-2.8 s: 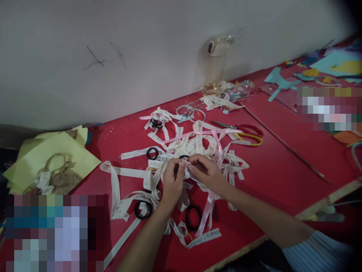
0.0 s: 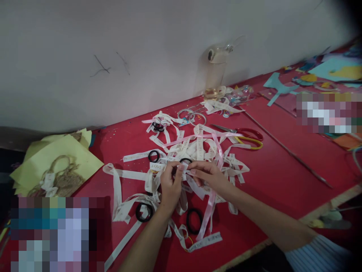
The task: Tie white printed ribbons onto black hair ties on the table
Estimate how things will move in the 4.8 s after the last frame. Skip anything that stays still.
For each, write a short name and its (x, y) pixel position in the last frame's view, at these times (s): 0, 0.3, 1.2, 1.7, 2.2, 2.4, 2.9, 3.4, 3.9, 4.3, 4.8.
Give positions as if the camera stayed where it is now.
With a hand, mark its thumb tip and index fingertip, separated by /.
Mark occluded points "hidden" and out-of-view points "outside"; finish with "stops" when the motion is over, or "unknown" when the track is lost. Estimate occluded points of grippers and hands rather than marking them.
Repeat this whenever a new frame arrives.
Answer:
white printed ribbon bow: (184, 171) (185, 172) (186, 174) (187, 175) (190, 175) (194, 164) (162, 120) (165, 123) stops
left hand: (181, 166)/(182, 167) (182, 167)/(183, 170) (181, 166)/(183, 168) (181, 166)/(180, 163) (183, 167)/(185, 164) (185, 168)/(187, 165) (183, 168)/(185, 165) (179, 167)/(180, 163) (182, 168)/(182, 165) (186, 170)/(186, 166) (187, 172)/(187, 167)
right hand: (191, 171)/(187, 171) (190, 172)/(189, 172) (190, 171)/(191, 173) (188, 176)/(189, 171) (192, 176)/(193, 172) (194, 169)/(197, 165) (168, 123)/(170, 118) (190, 167)/(186, 161) (196, 167)/(190, 165) (195, 168)/(189, 168) (202, 166)/(200, 167)

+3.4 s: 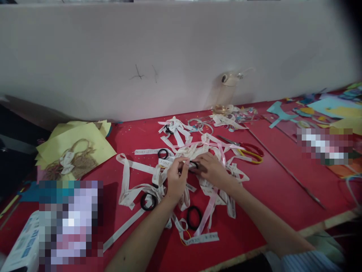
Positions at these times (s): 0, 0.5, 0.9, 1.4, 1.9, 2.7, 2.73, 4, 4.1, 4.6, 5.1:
white printed ribbon strip: hidden hidden hidden (203, 165) (202, 175) (206, 168) (206, 168) (189, 174) (195, 176) (203, 169) (192, 160)
left hand: (188, 163)/(189, 161) (190, 165)/(190, 162) (194, 167)/(193, 164) (194, 169)/(194, 165) (198, 170)/(198, 167) (188, 170)/(195, 169) (187, 171)/(195, 170) (183, 176)/(189, 171) (192, 180)/(196, 176) (182, 185)/(185, 183) (178, 170)/(178, 169)
right hand: (195, 167)/(193, 161) (201, 167)/(196, 165) (200, 169)/(195, 168) (208, 165)/(207, 166) (202, 175)/(201, 168) (214, 166)/(207, 163) (215, 165)/(209, 163) (195, 182)/(191, 171) (194, 184)/(191, 176) (215, 159)/(210, 155) (210, 164)/(203, 154)

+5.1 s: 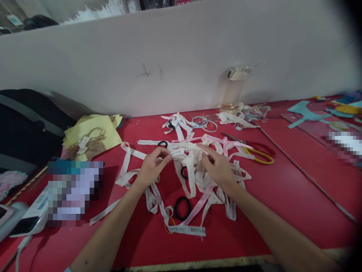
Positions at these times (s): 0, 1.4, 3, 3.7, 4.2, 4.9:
white printed ribbon strip: (186, 150) (191, 157) (198, 160) (192, 159) (187, 158) (194, 159)
left hand: (170, 156)/(170, 156) (181, 164)/(182, 161) (179, 169)/(172, 183) (164, 170)/(156, 188) (166, 170)/(160, 190) (177, 175)/(177, 194)
right hand: (205, 156)/(199, 145) (221, 145)/(221, 134) unknown

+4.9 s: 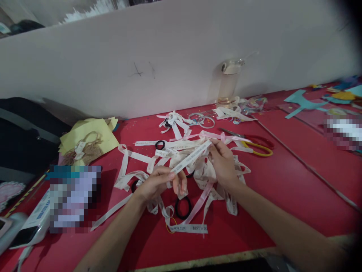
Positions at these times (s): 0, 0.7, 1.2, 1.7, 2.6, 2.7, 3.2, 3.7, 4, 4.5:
white printed ribbon strip: (191, 157) (197, 154) (193, 157) (182, 160) (176, 169) (177, 170) (192, 189) (184, 170) (183, 162) (178, 163)
left hand: (175, 174)/(176, 194) (175, 166)/(193, 173) (178, 172)/(191, 170) (172, 158)/(184, 159) (167, 160)/(177, 158) (167, 163)/(179, 165) (188, 194)/(197, 214) (178, 173)/(189, 182) (178, 165)/(186, 170) (178, 164)/(180, 172)
right hand: (210, 145)/(206, 143) (217, 142)/(212, 140) (214, 143)/(210, 140) (203, 161)/(194, 161) (187, 183)/(185, 179) (188, 183)/(186, 179) (189, 181)/(185, 178) (188, 177)/(183, 173) (188, 175)/(190, 174) (187, 174)/(182, 173)

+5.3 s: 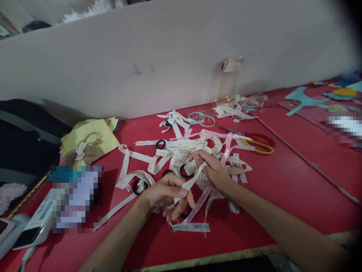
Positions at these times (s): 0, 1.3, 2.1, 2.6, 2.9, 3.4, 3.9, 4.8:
white printed ribbon strip: (193, 179) (191, 179) (175, 173) (182, 163) (192, 178) (187, 177) (171, 173) (172, 167)
left hand: (185, 190)/(191, 206) (192, 189)/(198, 211) (177, 162)/(191, 190) (178, 159)/(172, 174) (194, 187)/(197, 190) (191, 186)/(185, 212) (178, 170)/(173, 198) (179, 164)/(187, 185)
right hand: (195, 159)/(189, 162) (197, 158)/(189, 158) (186, 180)/(180, 170) (194, 170)/(194, 178) (200, 161)/(203, 171) (196, 156)/(200, 166) (195, 157)/(201, 167) (199, 153)/(191, 146)

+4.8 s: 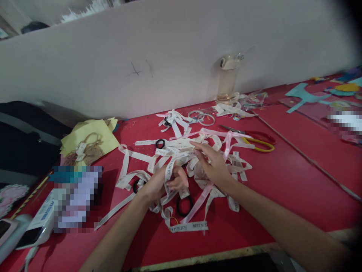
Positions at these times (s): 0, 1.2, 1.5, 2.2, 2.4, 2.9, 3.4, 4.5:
white printed ribbon strip: (171, 166) (165, 169) (165, 170) (164, 166) (164, 168) (164, 168) (164, 169) (173, 177)
left hand: (178, 163)/(186, 184) (170, 158)/(181, 173) (170, 160)/(181, 177) (173, 164)/(177, 157) (171, 162)/(180, 163) (174, 168)/(178, 167) (176, 171)/(179, 170) (184, 178)/(194, 183)
right hand: (198, 152)/(189, 144) (178, 190)/(185, 183) (179, 186)/(189, 188) (181, 189)/(188, 188) (182, 189)/(188, 188) (181, 188)/(187, 186) (183, 187)/(188, 187) (182, 189)/(184, 185)

